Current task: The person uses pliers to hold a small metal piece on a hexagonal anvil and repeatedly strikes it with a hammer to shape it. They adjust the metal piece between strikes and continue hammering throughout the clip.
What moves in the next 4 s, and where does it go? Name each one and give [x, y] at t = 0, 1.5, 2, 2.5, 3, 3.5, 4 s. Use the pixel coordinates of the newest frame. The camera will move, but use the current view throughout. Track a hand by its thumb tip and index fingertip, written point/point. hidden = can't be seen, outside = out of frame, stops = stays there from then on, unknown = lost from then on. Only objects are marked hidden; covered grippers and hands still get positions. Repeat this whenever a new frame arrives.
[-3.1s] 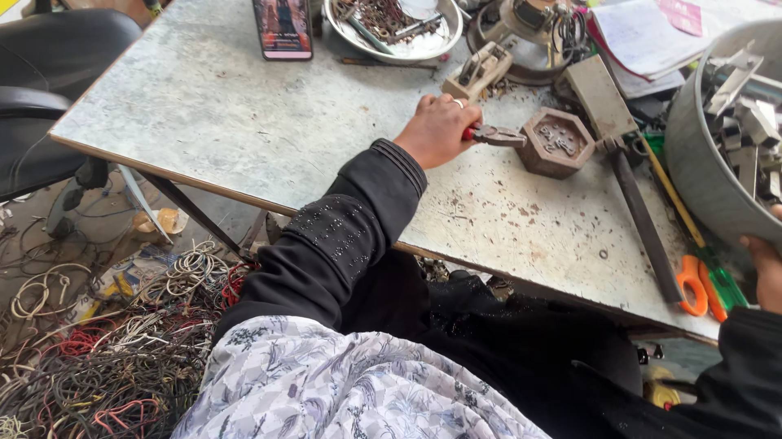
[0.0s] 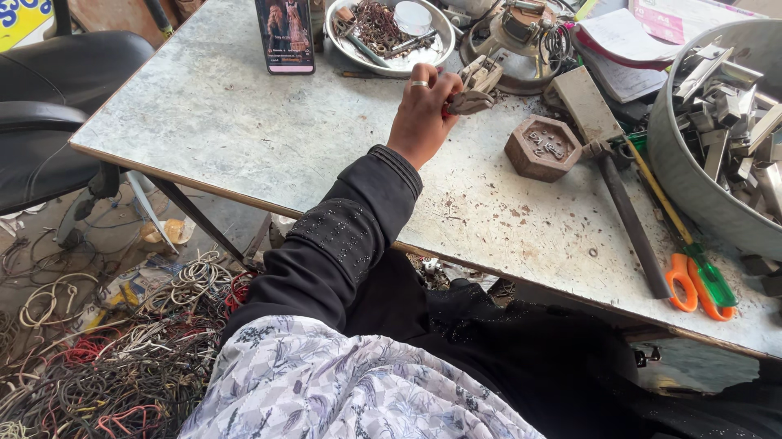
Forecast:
red-handled pliers: [466, 102] [451, 95] [466, 107] [420, 101] [439, 137] [444, 164] [444, 170]
small pronged metal fitting: hidden hidden hidden hidden hidden [779, 196] outside
left hand: [458, 116]/[456, 88] [458, 97]/[453, 76] [475, 120]/[471, 100] [444, 98]/[450, 82] [461, 129]/[469, 111] [441, 154]/[459, 138] [434, 159]/[459, 141]

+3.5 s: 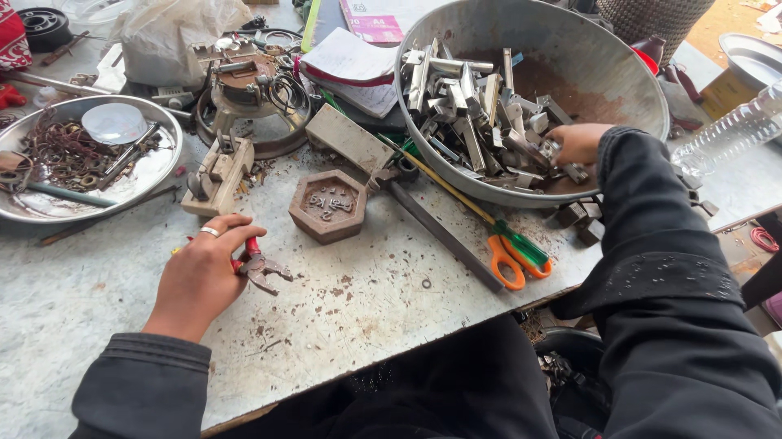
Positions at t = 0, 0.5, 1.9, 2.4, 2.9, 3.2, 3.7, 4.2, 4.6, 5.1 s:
red-handled pliers: [258, 265] [262, 269] [294, 255] [291, 223] [229, 202] [230, 212] [250, 204] [264, 209] [269, 212] [281, 211]
small pronged metal fitting: [551, 149] [570, 101] hidden hidden hidden [330, 177] [323, 202] [307, 223] [313, 218] [317, 214]
left hand: [248, 255]/[260, 230] [244, 263]/[263, 232] [266, 247]/[282, 227] [280, 225]/[264, 211] [253, 210]/[240, 202] [234, 216]/[221, 187] [246, 217]/[226, 179] [255, 221]/[234, 183] [263, 225]/[241, 186] [279, 232]/[242, 181]
right hand: [553, 160]/[553, 134] [580, 92]/[577, 88] unknown

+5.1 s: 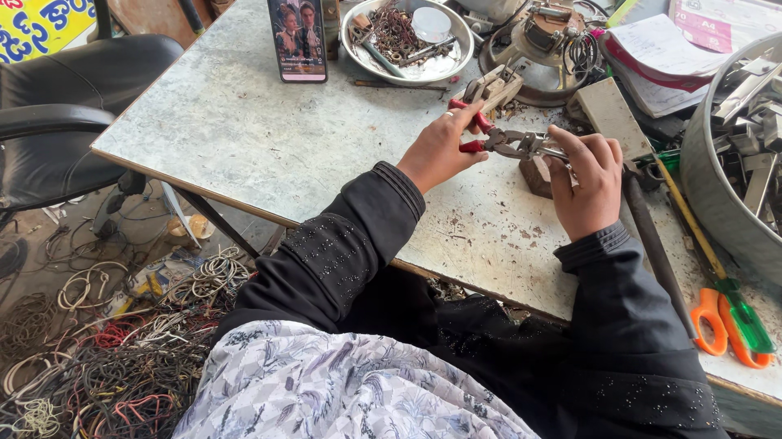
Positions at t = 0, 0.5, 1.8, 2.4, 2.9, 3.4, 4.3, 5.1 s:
red-handled pliers: [496, 140] [490, 146] [498, 144] [502, 135] [511, 154] [518, 150] [508, 134] [509, 137]
small pronged metal fitting: [538, 148] [535, 149] [543, 147] [550, 146] [551, 160] [561, 156] [563, 134] [562, 139]
left hand: [484, 157]/[482, 102] [487, 163]/[480, 129] [491, 161]/[493, 125] [503, 153]/[479, 134] [504, 169]/[493, 143] [500, 161]/[496, 140] [488, 145]/[479, 119] [485, 140]/[483, 135]
right hand: [550, 159]/[554, 129] [551, 160]/[551, 130] [547, 160]/[551, 129] [547, 158]/[562, 125] [523, 169]/[538, 144] [533, 163]/[553, 136] [560, 150]/[581, 126] [558, 154]/[574, 126]

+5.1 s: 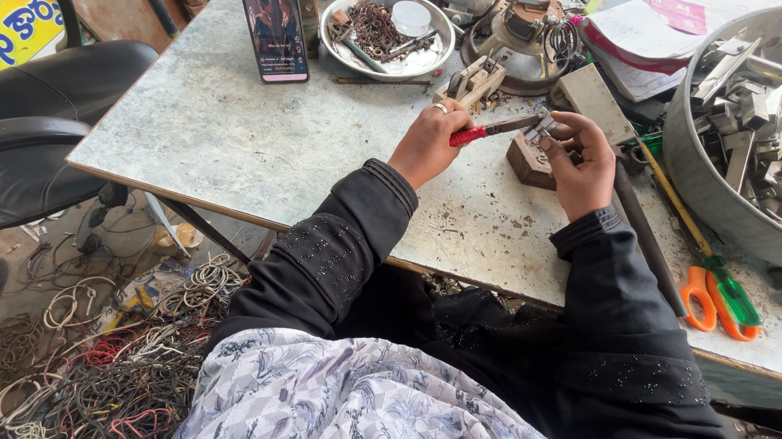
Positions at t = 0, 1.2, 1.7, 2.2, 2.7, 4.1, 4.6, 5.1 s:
dark-handled hammer: [644, 232] [644, 232] [644, 232] [644, 232] [644, 232] [630, 213] [636, 204] [641, 204]
small pronged metal fitting: [542, 128] [541, 124] [542, 147] stops
left hand: [467, 134]/[465, 128] [484, 149]/[466, 135] [465, 139]/[456, 127] [453, 131]/[455, 122] [454, 137]/[455, 114] [452, 136]/[449, 124] [453, 140]/[449, 126] [450, 133]/[450, 120]
right hand: [540, 143]/[553, 115] [544, 136]/[556, 113] [604, 146]/[616, 128] [582, 246]/[592, 232] [570, 244]/[580, 226] [624, 244]/[648, 216] [635, 245]/[660, 212] [638, 243]/[669, 218]

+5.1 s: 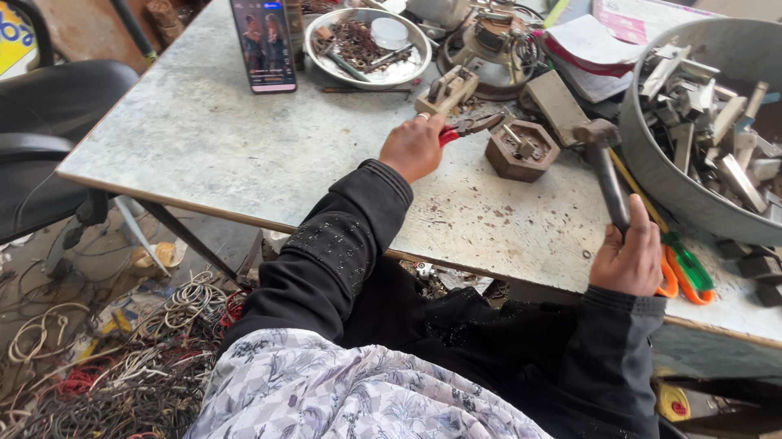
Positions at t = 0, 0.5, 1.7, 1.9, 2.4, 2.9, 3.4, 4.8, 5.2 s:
red-handled pliers: [466, 126] [465, 129] [464, 126] [467, 124] [465, 133] [460, 125] [484, 144] [491, 146] [474, 128]
dark-handled hammer: [612, 189] [646, 156] [652, 157] [600, 130] [594, 150] [600, 187] [593, 189] stops
small pronged metal fitting: [520, 143] [520, 143] [520, 143] [520, 143] [520, 143] [520, 143] [520, 143] [571, 190] [617, 196]
left hand: [437, 135]/[435, 123] [432, 133]/[435, 126] [435, 127]/[436, 122] [437, 123]/[436, 117] [432, 130]/[436, 120] [432, 128]/[433, 123] [464, 144]/[456, 136] [466, 151]/[477, 132] [454, 135]/[462, 120]
right hand: [611, 226]/[637, 200] [643, 220]/[672, 189] [624, 201]/[642, 187] [599, 205]/[619, 154] [589, 214]/[612, 171] [597, 227]/[604, 192] [563, 217]/[583, 179] [560, 210]/[550, 207] [600, 215]/[595, 199]

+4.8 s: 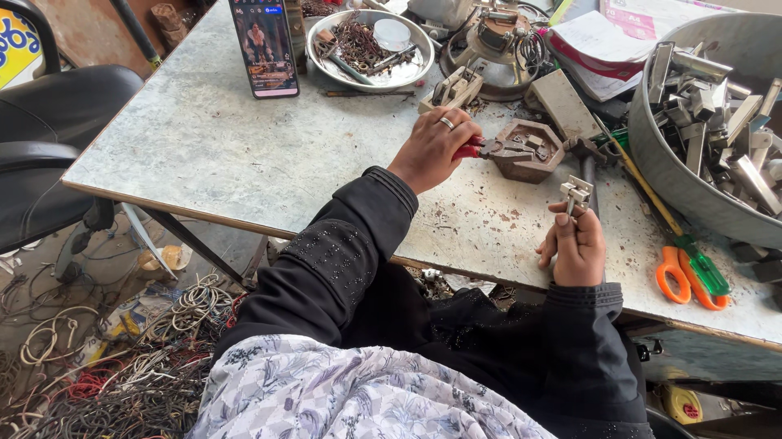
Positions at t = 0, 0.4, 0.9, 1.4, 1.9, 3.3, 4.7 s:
red-handled pliers: [491, 149] [474, 130] [471, 123] [471, 117] [470, 115] [424, 126] [406, 127]
dark-handled hammer: [593, 199] [593, 199] [593, 199] [593, 199] [597, 225] [605, 213] [605, 213]
small pronged metal fitting: [574, 194] [622, 200] [748, 107] hidden hidden hidden hidden
left hand: [466, 154]/[477, 134] [454, 137]/[461, 122] [450, 136]/[452, 117] [449, 133]/[453, 116] [448, 132]/[450, 115] [419, 143]/[416, 135] [400, 146]/[395, 141]
right hand: [563, 214]/[552, 211] [604, 220]/[599, 203] [721, 142]/[736, 126] [580, 227]/[604, 192] [613, 274]/[626, 259] [731, 244]/[756, 227] outside

